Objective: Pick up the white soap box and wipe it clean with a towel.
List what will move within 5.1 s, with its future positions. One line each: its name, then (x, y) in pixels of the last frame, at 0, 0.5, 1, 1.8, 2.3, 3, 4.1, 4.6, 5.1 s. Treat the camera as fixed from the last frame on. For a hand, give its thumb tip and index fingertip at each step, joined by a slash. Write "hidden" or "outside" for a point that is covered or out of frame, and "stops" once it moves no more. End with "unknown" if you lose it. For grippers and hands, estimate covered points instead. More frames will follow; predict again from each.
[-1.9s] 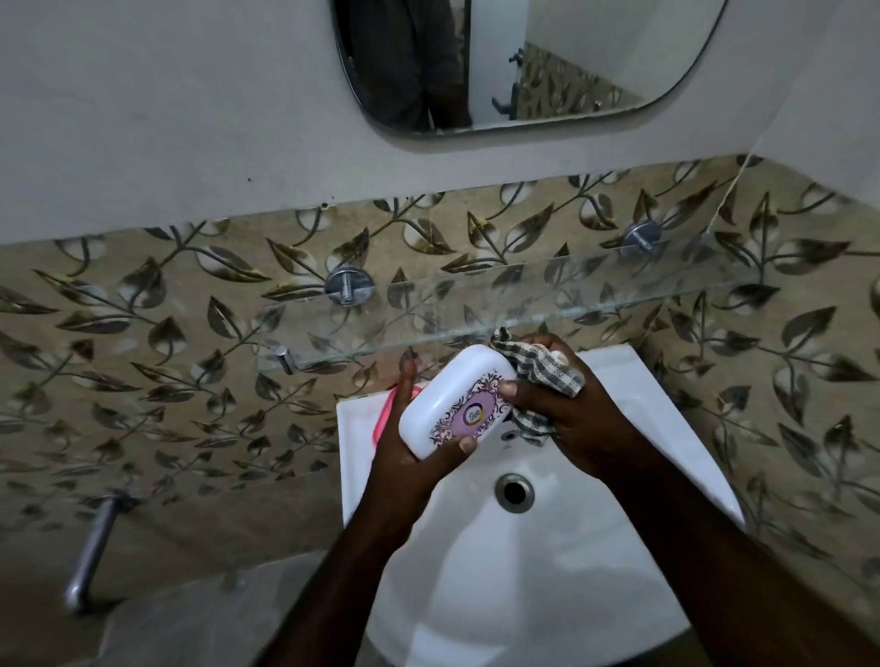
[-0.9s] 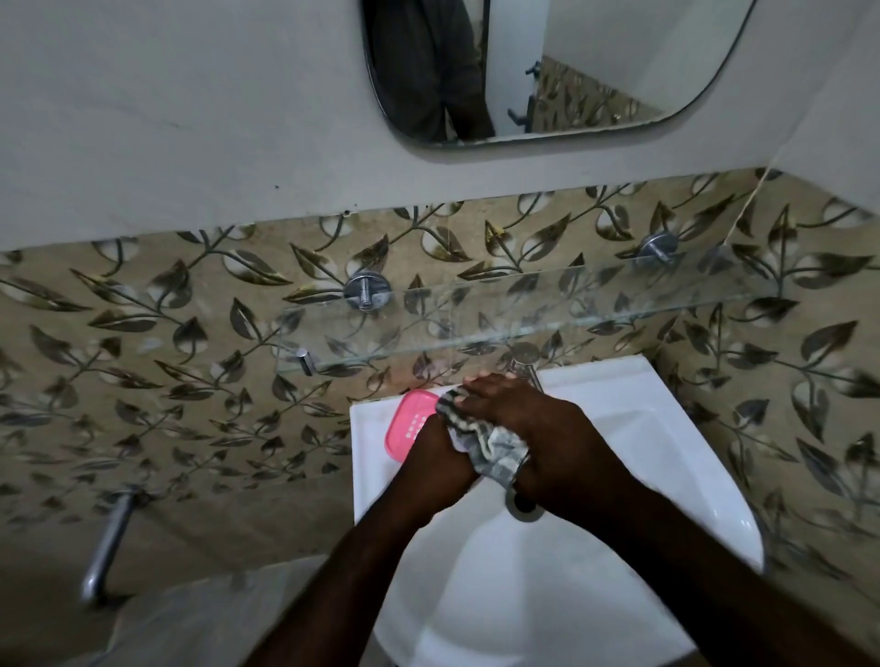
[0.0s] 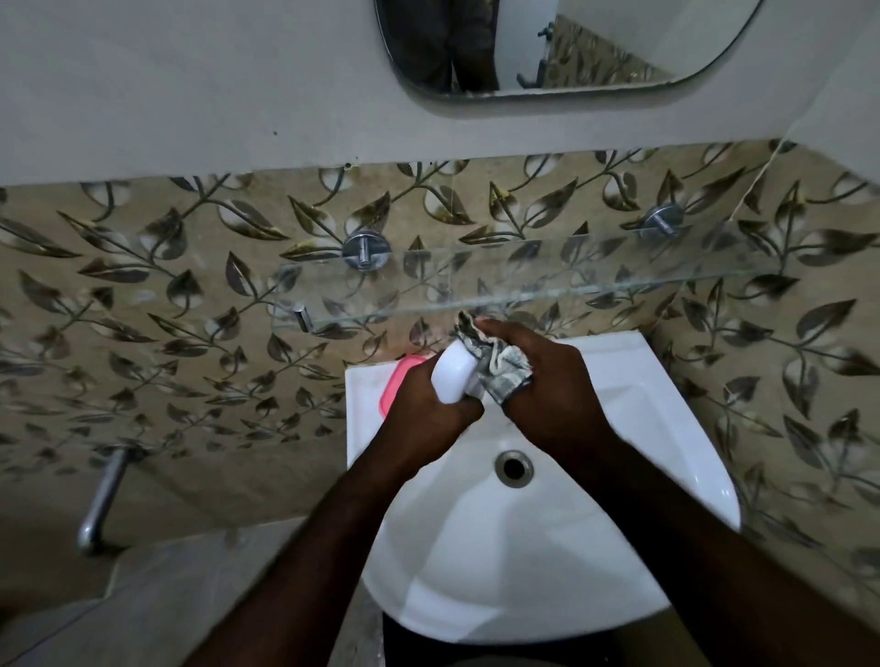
white soap box: (455, 371) (449, 361) (466, 398) (455, 386) (432, 389) hidden (475, 338) (488, 333) (484, 322)
checkered towel: (496, 363) (517, 381) (530, 375) (508, 377) (469, 385) (459, 392) (477, 389) (486, 386) (484, 368)
left hand: (478, 399)/(489, 367) (479, 379)/(470, 335) (484, 422)/(483, 342) (471, 410)/(482, 353) (467, 400)/(474, 365) (465, 381)/(471, 367) (467, 343)/(491, 337) (469, 323)/(501, 307) (459, 306)/(496, 280)
right hand: (473, 376)/(473, 322) (483, 385)/(478, 341) (503, 401)/(496, 354) (490, 381)/(494, 343) (461, 388)/(459, 350) (445, 398)/(446, 357) (457, 382)/(464, 368) (465, 388)/(464, 345) (466, 369)/(461, 337)

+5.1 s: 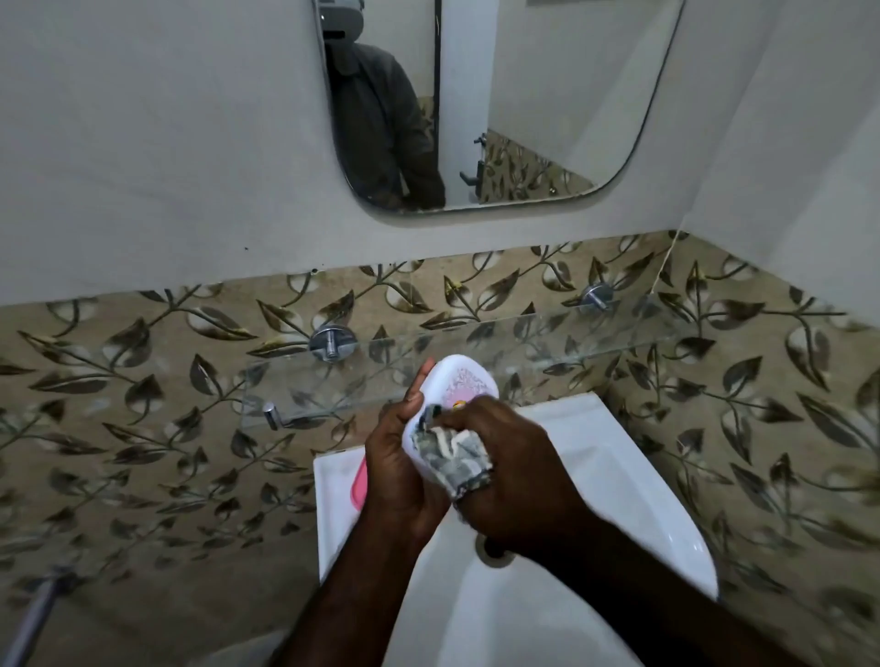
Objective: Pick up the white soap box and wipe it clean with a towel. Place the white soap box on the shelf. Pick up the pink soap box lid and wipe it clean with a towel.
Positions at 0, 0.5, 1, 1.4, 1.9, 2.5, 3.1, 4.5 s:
white soap box: (450, 403) (497, 404) (553, 326) stops
checkered towel: (454, 455) (543, 433) (629, 405) (603, 429) (511, 484) (507, 511) (512, 517) (517, 452)
pink soap box lid: (360, 484) (360, 484) (360, 484) (360, 484) (360, 484) (385, 474) (434, 478) (451, 461)
left hand: (425, 395)/(457, 367) (486, 377)/(507, 353) (591, 339)/(575, 306) (594, 345)/(577, 329) (479, 457)/(477, 458) (408, 511)/(343, 464) (436, 523)/(394, 459) (412, 489)/(402, 465)
right hand: (437, 458)/(429, 428) (515, 432)/(526, 425) (633, 380)/(614, 378) (604, 408)/(574, 407) (509, 467)/(485, 461) (500, 503)/(502, 499) (487, 488)/(505, 506) (499, 460)/(487, 432)

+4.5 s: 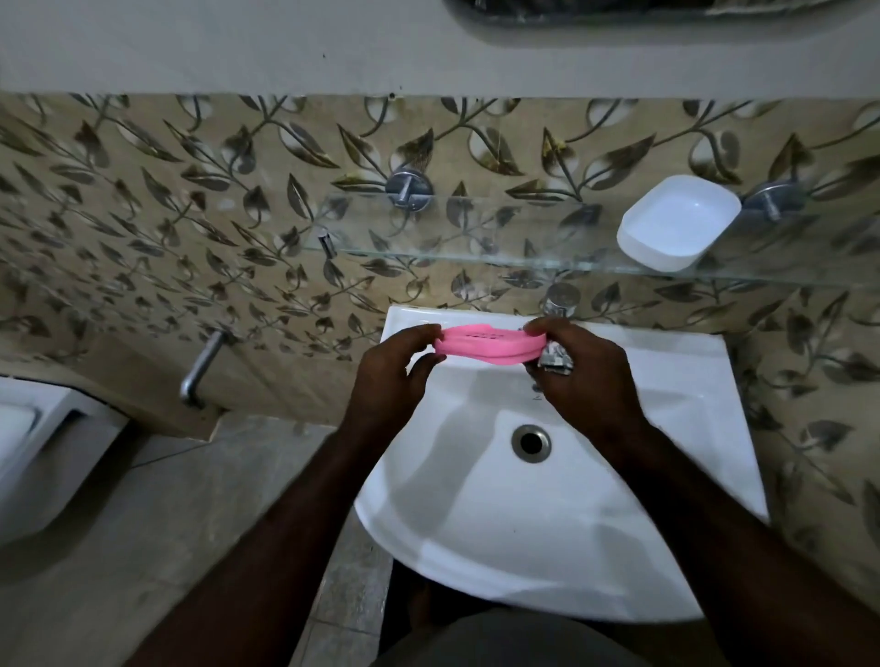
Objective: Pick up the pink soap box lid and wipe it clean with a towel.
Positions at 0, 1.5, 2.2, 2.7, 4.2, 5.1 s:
checkered towel: (554, 358) (515, 401) (506, 374) (503, 368) (524, 337) (516, 327)
pink soap box lid: (490, 344) (471, 374) (474, 393) (477, 376) (481, 330) (482, 304)
left hand: (437, 354)/(435, 329) (469, 377)/(470, 375) (458, 350)/(504, 357) (474, 340)/(517, 345) (464, 300)/(495, 307) (467, 289)/(500, 309)
right hand: (533, 359)/(529, 326) (496, 391)/(505, 375) (502, 366)/(491, 342) (487, 343)/(483, 336) (504, 290)/(495, 296) (494, 273)/(491, 286)

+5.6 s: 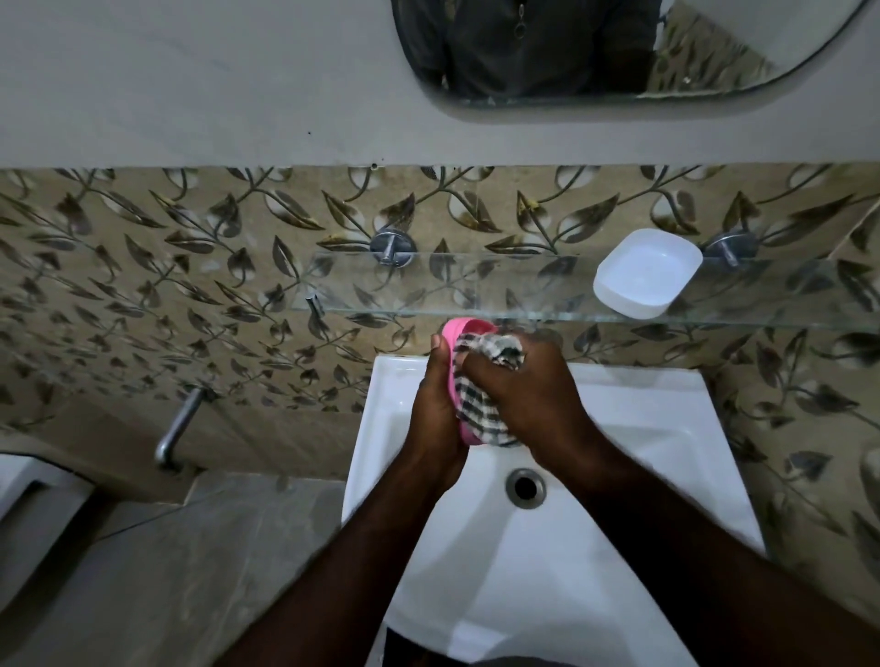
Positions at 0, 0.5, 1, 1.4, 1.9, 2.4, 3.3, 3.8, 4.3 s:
checkered towel: (484, 386) (480, 378) (468, 389) (482, 416) (473, 444) (464, 464) (481, 472) (480, 450) (495, 441)
pink soap box lid: (463, 369) (451, 329) (438, 332) (452, 348) (448, 375) (446, 388) (449, 407) (452, 399) (458, 405)
left hand: (444, 339)/(501, 352) (433, 327)/(497, 339) (407, 307)/(470, 320) (416, 322)/(465, 338) (414, 346)/(470, 361) (411, 359)/(463, 373) (439, 395)/(460, 372) (446, 384)/(464, 366) (461, 384)/(478, 370)
right hand: (463, 355)/(468, 359) (449, 356)/(459, 349) (439, 399)/(447, 372) (445, 418)/(452, 400) (450, 453)/(443, 435) (444, 477)/(436, 439) (460, 479)/(447, 440) (468, 451)/(452, 425) (488, 443)/(476, 427)

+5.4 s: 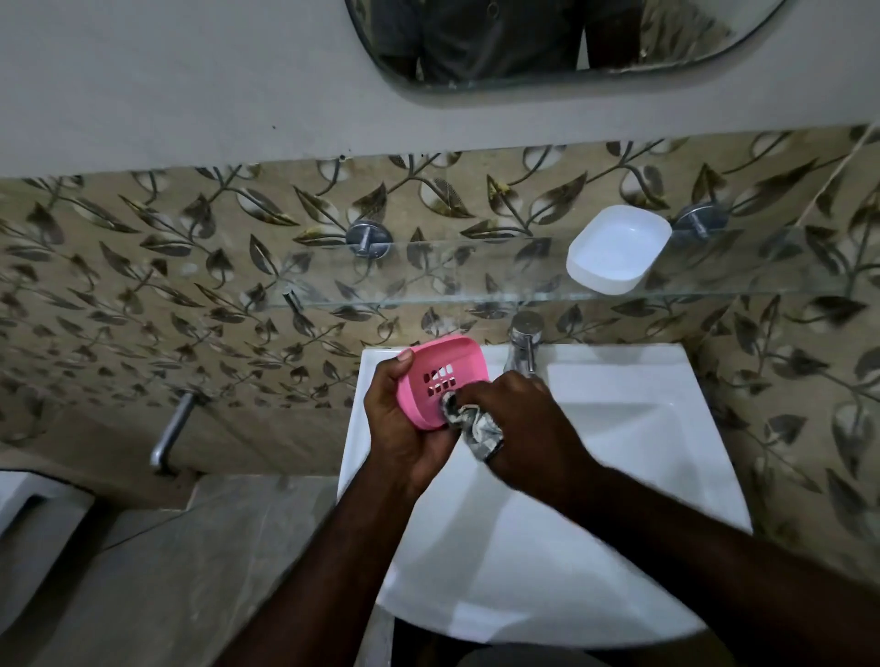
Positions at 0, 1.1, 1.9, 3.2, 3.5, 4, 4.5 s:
checkered towel: (474, 426) (466, 414) (484, 433) (520, 374) (490, 371) (506, 374) (490, 404)
pink soap box lid: (440, 381) (439, 357) (453, 375) (478, 376) (475, 382) (475, 373) (470, 363)
left hand: (428, 359)/(450, 343) (420, 334)/(476, 356) (431, 330)/(487, 363) (461, 341)/(508, 351) (463, 340)/(504, 344) (465, 338)/(508, 342) (450, 328)/(496, 344)
right hand: (470, 433)/(460, 408) (444, 430)/(446, 405) (485, 443)/(469, 412) (498, 372)/(501, 359) (476, 372)/(461, 338) (486, 359)/(492, 358) (479, 404)/(459, 384)

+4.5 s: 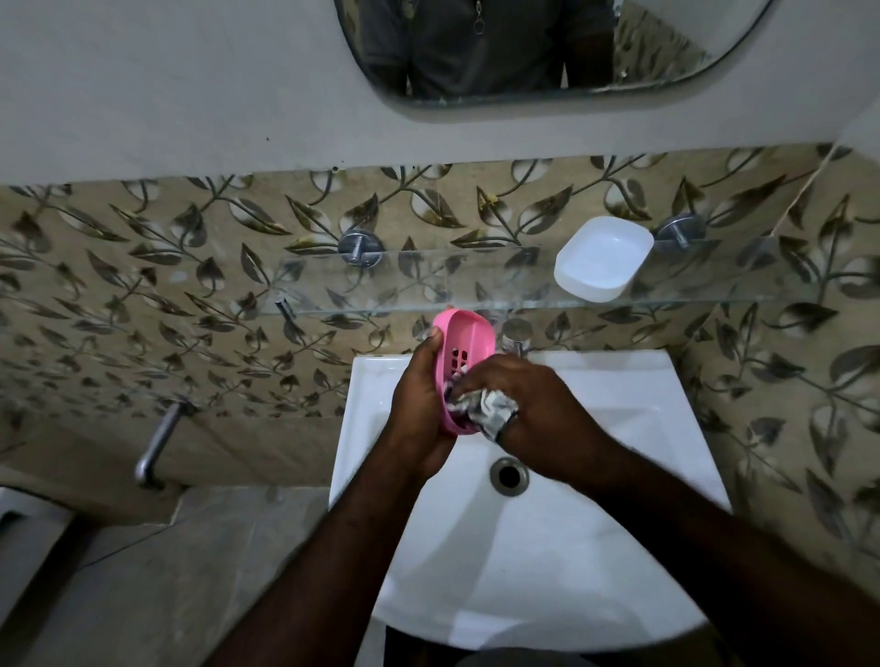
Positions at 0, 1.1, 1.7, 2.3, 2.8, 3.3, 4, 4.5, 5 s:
checkered towel: (483, 408) (516, 376) (498, 391) (521, 413) (529, 375) (529, 381) (547, 352) (533, 341) (502, 368)
pink soap box lid: (462, 369) (481, 391) (474, 393) (472, 397) (488, 407) (472, 376) (482, 375) (478, 370) (463, 374)
left hand: (443, 334)/(487, 350) (476, 352)/(509, 353) (463, 353)/(493, 362) (495, 375)/(490, 352) (511, 432)/(521, 393) (482, 403)/(506, 360) (486, 413)/(509, 356) (479, 391)/(494, 377) (466, 380)/(474, 388)
right hand: (471, 409)/(452, 389) (506, 359)/(501, 345) (495, 402)/(483, 376) (511, 406)/(500, 386) (515, 385)/(502, 343) (510, 377)/(508, 340) (535, 352)/(531, 338) (506, 352)/(503, 311) (491, 364)/(481, 325)

